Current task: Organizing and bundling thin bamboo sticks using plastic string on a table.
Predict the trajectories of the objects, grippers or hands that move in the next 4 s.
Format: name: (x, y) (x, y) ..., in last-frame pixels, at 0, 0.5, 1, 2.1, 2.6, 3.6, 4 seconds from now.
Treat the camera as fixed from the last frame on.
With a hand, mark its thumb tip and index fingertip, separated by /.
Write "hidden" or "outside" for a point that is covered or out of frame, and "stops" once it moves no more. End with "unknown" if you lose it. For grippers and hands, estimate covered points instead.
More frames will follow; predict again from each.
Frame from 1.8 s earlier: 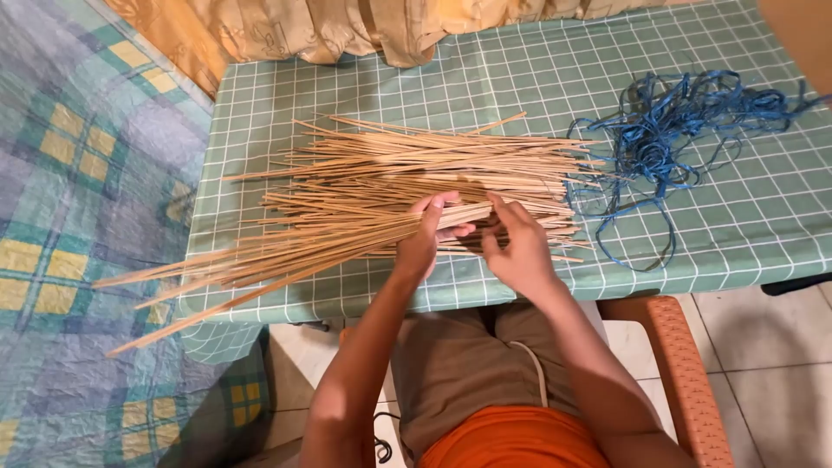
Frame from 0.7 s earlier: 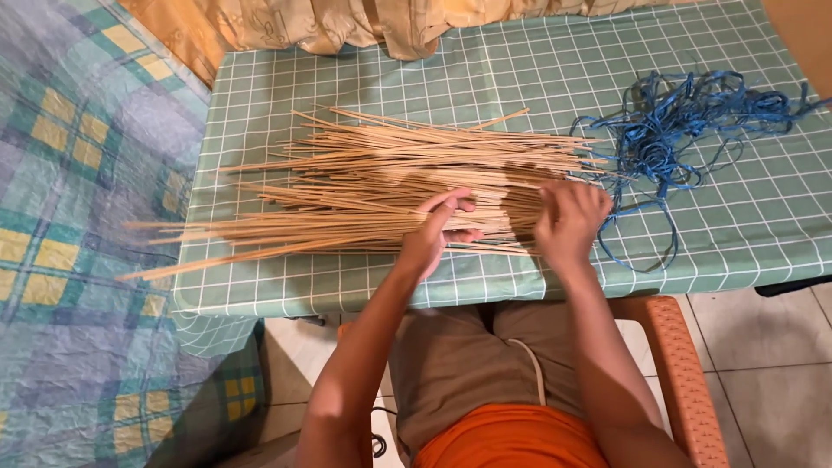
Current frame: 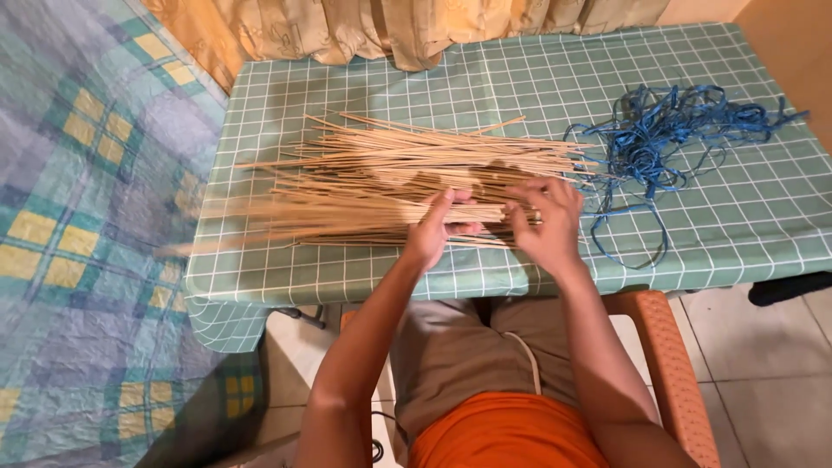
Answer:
left hand: (451, 193)/(469, 195) (436, 188)/(454, 186) (445, 188)/(463, 193) (430, 179)/(431, 164) (438, 184)/(450, 178) (459, 196)/(481, 196) (444, 186)/(453, 168)
right hand: (514, 208)/(509, 194) (526, 198)/(552, 163) (495, 214)/(501, 174) (516, 213)/(518, 207) (517, 212)/(515, 212) (519, 219)/(499, 208) (526, 193)/(548, 163)

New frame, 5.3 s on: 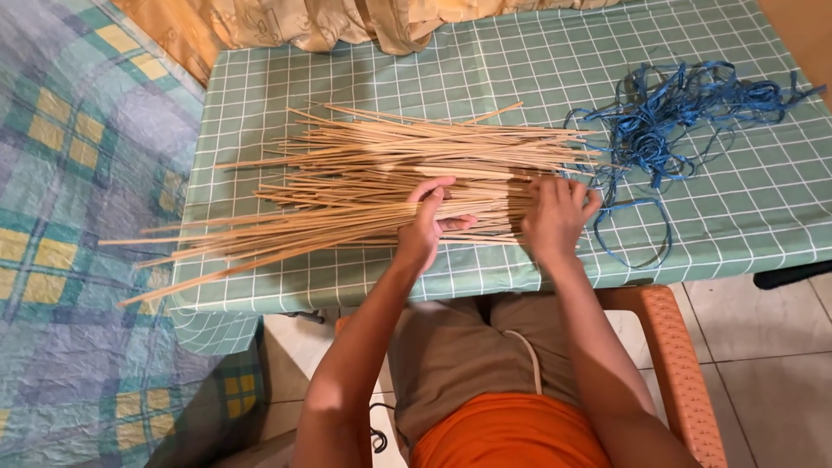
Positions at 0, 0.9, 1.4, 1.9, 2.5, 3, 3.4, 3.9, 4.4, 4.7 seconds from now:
left hand: (438, 189)/(453, 177) (462, 197)/(473, 184) (438, 192)/(452, 198) (443, 188)/(463, 193) (441, 191)/(448, 175) (437, 186)/(449, 171) (438, 188)/(462, 179) (442, 189)/(464, 182) (448, 191)/(460, 173) (456, 196)/(473, 186)
right hand: (539, 204)/(534, 191) (529, 208)/(510, 199) (534, 207)/(557, 155) (512, 218)/(528, 163) (513, 212)/(509, 199) (532, 197)/(527, 192) (550, 186)/(542, 188) (549, 188)/(539, 178) (546, 195)/(525, 192) (520, 190)/(516, 189)

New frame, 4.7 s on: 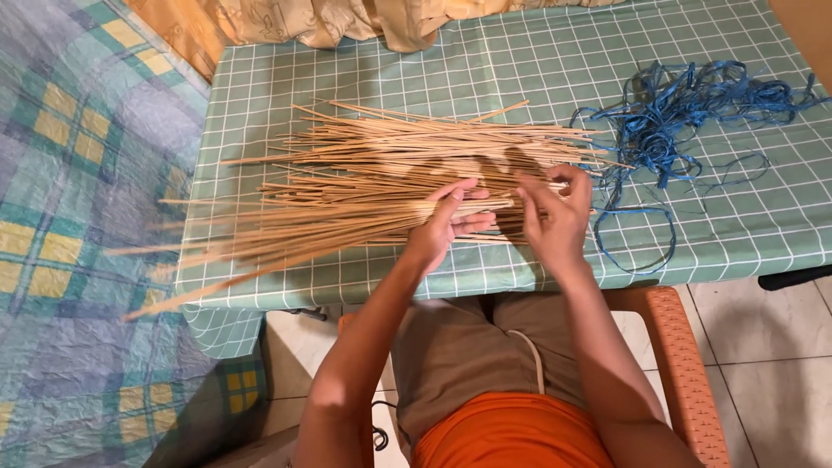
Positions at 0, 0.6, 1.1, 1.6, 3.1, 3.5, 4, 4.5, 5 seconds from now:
left hand: (460, 192)/(477, 182) (453, 188)/(468, 177) (452, 188)/(467, 177) (444, 185)/(460, 176) (441, 184)/(458, 169) (439, 184)/(455, 169) (435, 183)/(449, 174) (441, 186)/(455, 178) (452, 193)/(467, 189)
right hand: (524, 187)/(521, 186) (534, 192)/(572, 153) (525, 200)/(558, 156) (517, 205)/(512, 192) (521, 187)/(565, 155) (531, 198)/(548, 158) (520, 210)/(515, 203) (516, 210)/(519, 195) (534, 181)/(534, 184)

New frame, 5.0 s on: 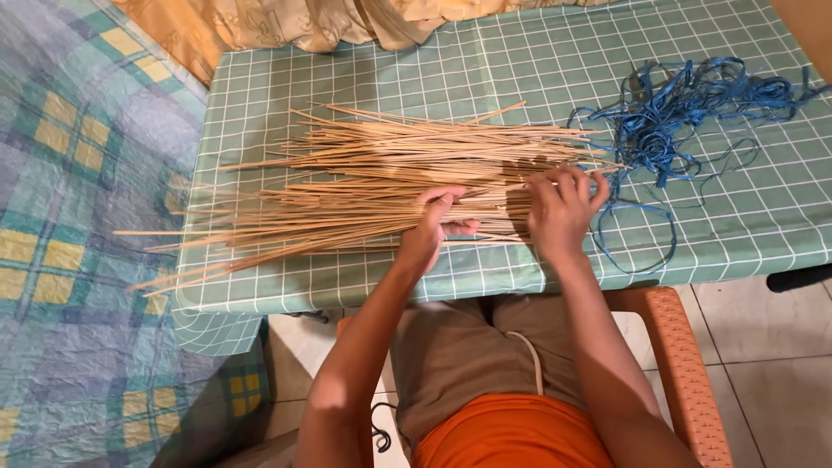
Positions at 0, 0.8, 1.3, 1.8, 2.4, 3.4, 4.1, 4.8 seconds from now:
left hand: (448, 195)/(464, 190) (455, 195)/(467, 180) (464, 203)/(475, 188) (466, 205)/(478, 198) (434, 192)/(442, 189) (452, 191)/(455, 189) (450, 196)/(453, 171) (422, 188)/(432, 166)
right hand: (531, 182)/(531, 185) (559, 176)/(556, 177) (508, 202)/(507, 202) (510, 205)/(503, 206) (545, 193)/(570, 153) (492, 222)/(502, 180) (488, 212)/(487, 202) (525, 201)/(523, 201)

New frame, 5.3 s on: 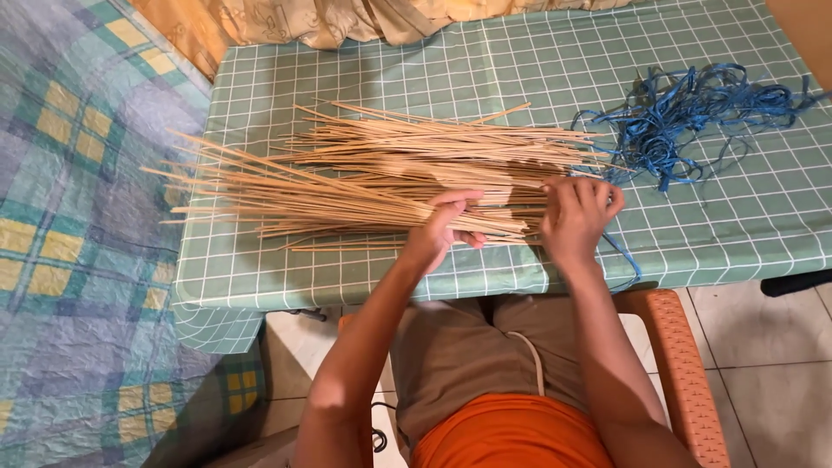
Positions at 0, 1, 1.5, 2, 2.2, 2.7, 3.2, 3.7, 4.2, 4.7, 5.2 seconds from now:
bundle of thin bamboo sticks: (358, 204) (350, 222) (351, 223) (353, 229) (356, 228) (361, 228) (359, 224) (357, 217) (354, 215) stops
left hand: (463, 203)/(482, 193) (451, 190)/(466, 189) (448, 192)/(462, 189) (451, 192)/(467, 191) (458, 197)/(473, 195) (467, 199)/(482, 203) (456, 194)/(472, 188) (462, 194)/(468, 177) (450, 193)/(469, 187) (451, 199)/(456, 167) (442, 197)/(446, 167)
right hand: (551, 186)/(548, 186) (536, 190)/(579, 161) (556, 190)/(591, 159) (537, 220)/(538, 167) (515, 233)/(507, 177) (503, 211)/(506, 189) (505, 205)/(506, 189) (502, 207)/(501, 199) (502, 208)/(501, 201) (499, 208)/(498, 199) (523, 218)/(523, 205)

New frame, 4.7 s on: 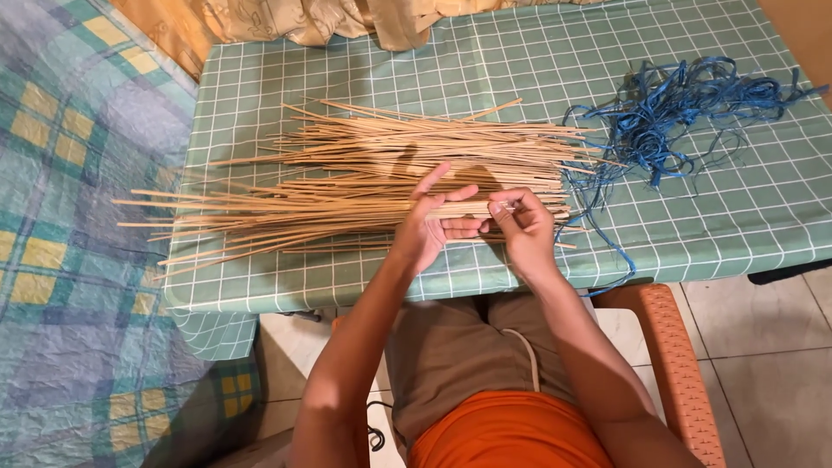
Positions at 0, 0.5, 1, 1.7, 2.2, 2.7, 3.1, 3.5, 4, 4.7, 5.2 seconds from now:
left hand: (444, 197)/(448, 164) (435, 194)/(438, 164) (445, 197)/(455, 172) (458, 198)/(471, 178) (439, 192)/(448, 170) (442, 193)/(451, 175) (434, 188)/(444, 175) (435, 187)/(444, 178) (447, 201)/(460, 182) (452, 193)/(463, 181) (434, 188)/(440, 166)
right hand: (492, 205)/(491, 196) (516, 214)/(516, 201) (559, 180)/(554, 177) (516, 200)/(518, 190) (537, 187)/(555, 161) (515, 212)/(518, 176) (526, 203)/(517, 188) (516, 205)/(510, 199) (565, 183)/(554, 175) (528, 212)/(504, 201) (530, 188)/(546, 170)

